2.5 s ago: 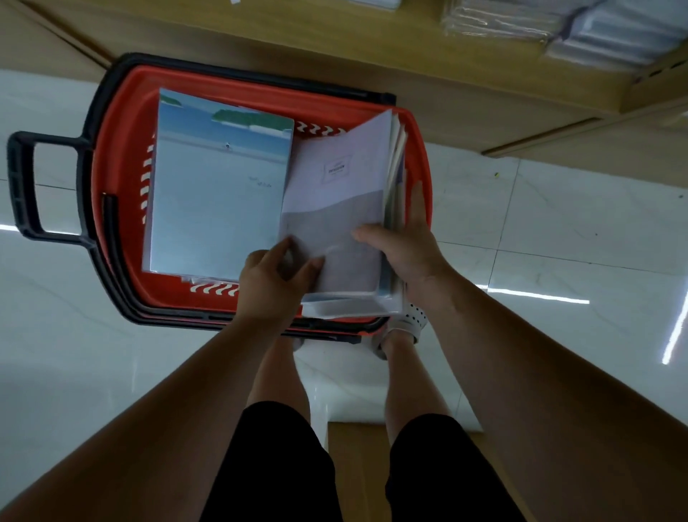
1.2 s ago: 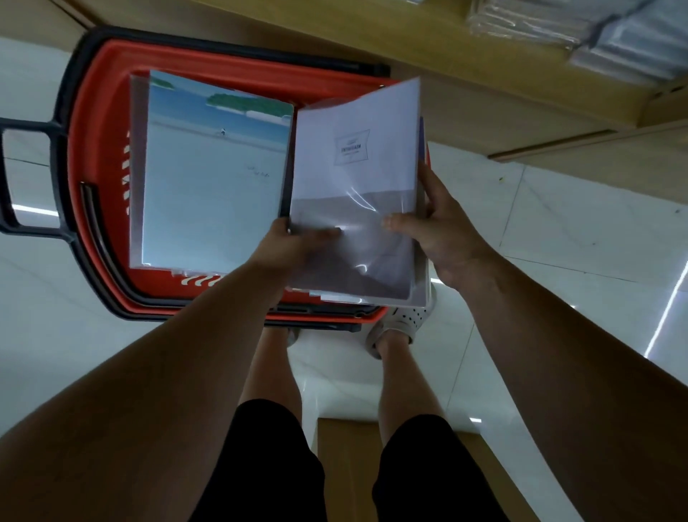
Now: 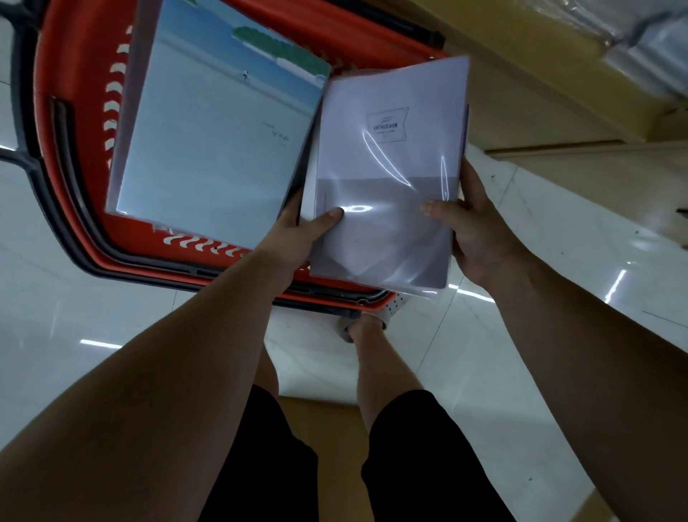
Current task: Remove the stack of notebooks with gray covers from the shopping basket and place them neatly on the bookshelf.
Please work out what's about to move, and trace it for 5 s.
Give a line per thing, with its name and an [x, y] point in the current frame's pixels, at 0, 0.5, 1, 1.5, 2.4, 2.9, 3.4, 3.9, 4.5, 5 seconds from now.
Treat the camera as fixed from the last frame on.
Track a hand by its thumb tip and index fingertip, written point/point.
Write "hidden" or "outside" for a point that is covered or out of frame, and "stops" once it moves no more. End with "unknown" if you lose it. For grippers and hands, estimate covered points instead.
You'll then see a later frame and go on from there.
stack of gray-cover notebooks: [387, 179] [412, 185] [418, 194] [442, 200] hidden hidden hidden hidden hidden hidden
left hand: [343, 210]/[326, 190] [359, 229]/[344, 189] [379, 198]/[365, 166] [418, 214]/[389, 139] unknown
right hand: [422, 215]/[432, 157] [456, 224]/[465, 166] [458, 245]/[476, 189] [502, 230]/[550, 171] unknown

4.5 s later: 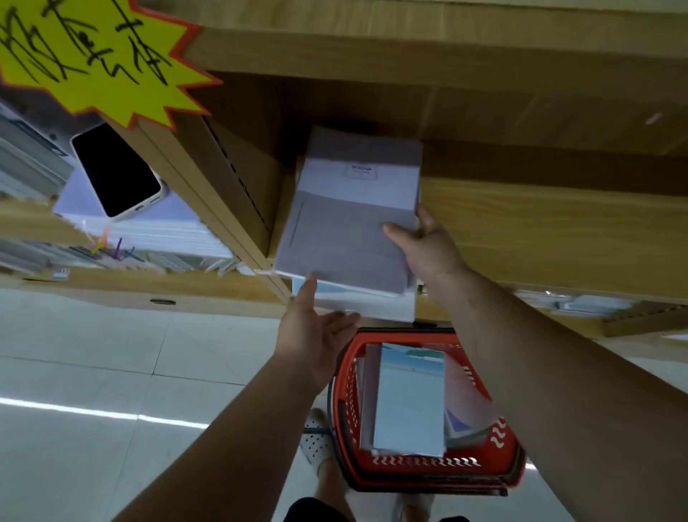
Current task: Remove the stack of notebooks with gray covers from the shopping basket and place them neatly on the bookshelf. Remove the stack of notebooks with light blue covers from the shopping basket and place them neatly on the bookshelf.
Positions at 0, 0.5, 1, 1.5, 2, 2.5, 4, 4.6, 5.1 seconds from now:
stack of gray-cover notebooks: [353, 210] [335, 179] [335, 175] [330, 169] [328, 167] [327, 165] [299, 178] stops
left hand: [318, 275]/[324, 289] [277, 237]/[285, 250] [291, 255]/[280, 236] [306, 255]/[276, 208] [314, 272]/[312, 244] [359, 309]/[360, 270] [410, 384]/[391, 361] [397, 397]/[364, 358] [397, 401]/[367, 365]
right hand: [382, 223]/[393, 204] [364, 189]/[370, 165] [364, 186]/[370, 172] [370, 188]/[380, 167] [369, 180]/[373, 181] [370, 201]/[366, 186] [440, 372]/[444, 358] [414, 405]/[442, 372] [407, 390]/[430, 363]

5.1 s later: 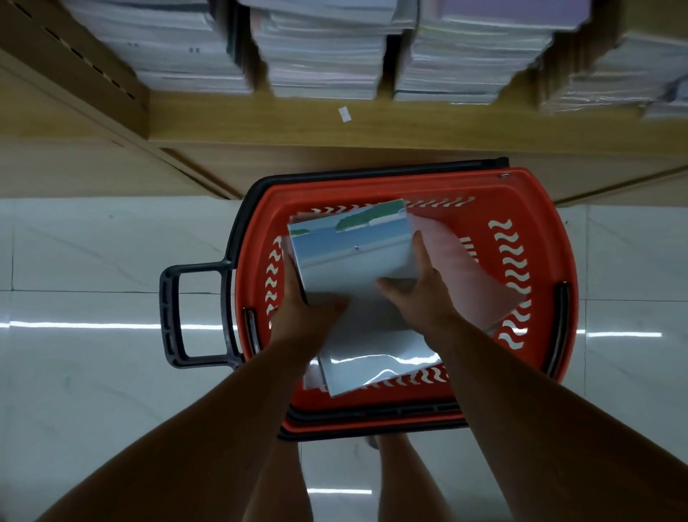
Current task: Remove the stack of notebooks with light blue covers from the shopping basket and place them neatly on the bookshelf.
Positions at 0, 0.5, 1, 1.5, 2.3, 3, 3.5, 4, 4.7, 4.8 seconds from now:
stack of light blue notebooks: [363, 296] [371, 294] [373, 300] [370, 301] [375, 296] [395, 329] hidden hidden hidden hidden
left hand: [349, 300]/[295, 245] [349, 296]/[314, 238] [353, 290]/[316, 238] [355, 298]/[306, 245] [348, 288]/[310, 234] [353, 327]/[310, 210] unknown
right hand: [368, 280]/[411, 232] [405, 260]/[436, 231] [411, 269]/[437, 236] [401, 261]/[423, 237] [413, 273]/[441, 241] [462, 270]/[476, 220] unknown

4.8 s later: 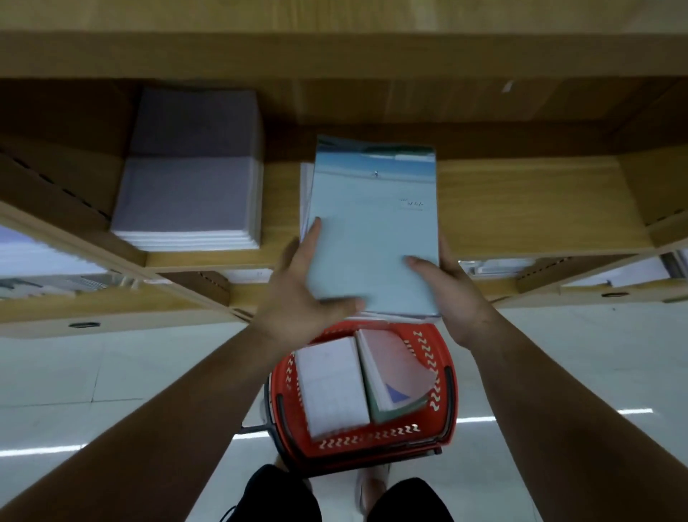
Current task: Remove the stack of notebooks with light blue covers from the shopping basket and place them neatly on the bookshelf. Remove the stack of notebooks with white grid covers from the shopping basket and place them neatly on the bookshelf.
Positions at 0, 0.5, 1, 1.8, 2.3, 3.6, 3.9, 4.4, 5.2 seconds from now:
stack of light blue notebooks: [374, 226] [351, 203] [334, 165] [332, 159] [329, 148] [326, 131] [327, 131] [339, 133] [298, 155]
left hand: [365, 303]/[321, 220] [320, 297]/[308, 220] [293, 246]/[259, 172] [269, 247]/[242, 180] [297, 289]/[270, 254] [294, 254]/[276, 196] [286, 247]/[275, 195] [274, 241]/[248, 186] [340, 394]/[333, 367]
right hand: [408, 263]/[416, 227] [375, 223]/[386, 190] [357, 169]/[363, 159] [341, 239]/[388, 164] [339, 254]/[381, 200] [324, 227]/[368, 170] [326, 225]/[360, 166] [348, 196]/[368, 166] [375, 370]/[385, 359]

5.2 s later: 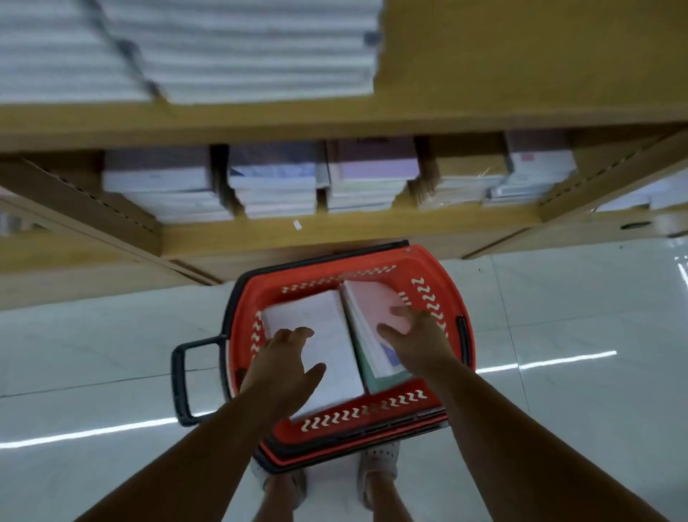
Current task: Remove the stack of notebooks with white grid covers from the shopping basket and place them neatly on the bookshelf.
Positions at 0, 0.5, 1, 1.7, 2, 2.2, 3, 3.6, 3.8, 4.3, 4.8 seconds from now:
stack of white grid-cover notebooks: [314, 353] [314, 353] [308, 346] [309, 346] [310, 347] [310, 346] [329, 350] [663, 454] outside outside [547, 0]
left hand: [324, 361]/[312, 325] [345, 355]/[322, 328] [312, 358]/[271, 324] [304, 356]/[265, 323] [298, 350]/[264, 320] [295, 349]/[267, 318] [307, 344]/[281, 292] [601, 405]/[463, 89] unknown
right hand: [372, 324]/[385, 310] [364, 358]/[367, 337] [321, 352]/[343, 314] [317, 352]/[344, 310] [310, 342]/[343, 305] [309, 337]/[342, 302] [343, 332]/[376, 291] [646, 329]/outside outside outside outside

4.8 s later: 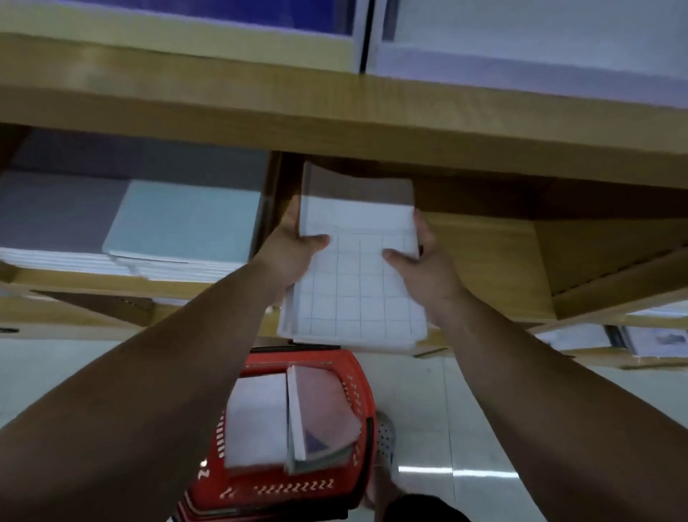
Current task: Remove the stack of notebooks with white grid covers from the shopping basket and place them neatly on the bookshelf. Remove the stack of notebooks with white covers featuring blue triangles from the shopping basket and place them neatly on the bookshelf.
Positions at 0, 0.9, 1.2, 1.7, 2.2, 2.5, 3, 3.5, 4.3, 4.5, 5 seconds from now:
stack of white grid-cover notebooks: [357, 258] [349, 252] [330, 217] [324, 209] [321, 207] [320, 206] [321, 213] [321, 213] hidden hidden hidden
left hand: [329, 240]/[317, 198] [302, 336]/[323, 268] [298, 289]/[311, 227] [280, 280]/[272, 205] [278, 274]/[268, 202] [279, 265]/[270, 210] [271, 289]/[261, 237] [218, 434]/[214, 392] [293, 437]/[281, 418] [298, 429]/[284, 418] [316, 424]/[295, 410]
right hand: [386, 254]/[405, 210] [378, 275]/[394, 240] [359, 236]/[373, 204] [331, 277]/[367, 216] [336, 293]/[381, 211] [312, 290]/[332, 210] [302, 302]/[336, 221] [286, 437]/[312, 382] [292, 450]/[302, 421] [290, 450]/[307, 418] [293, 465]/[313, 411]

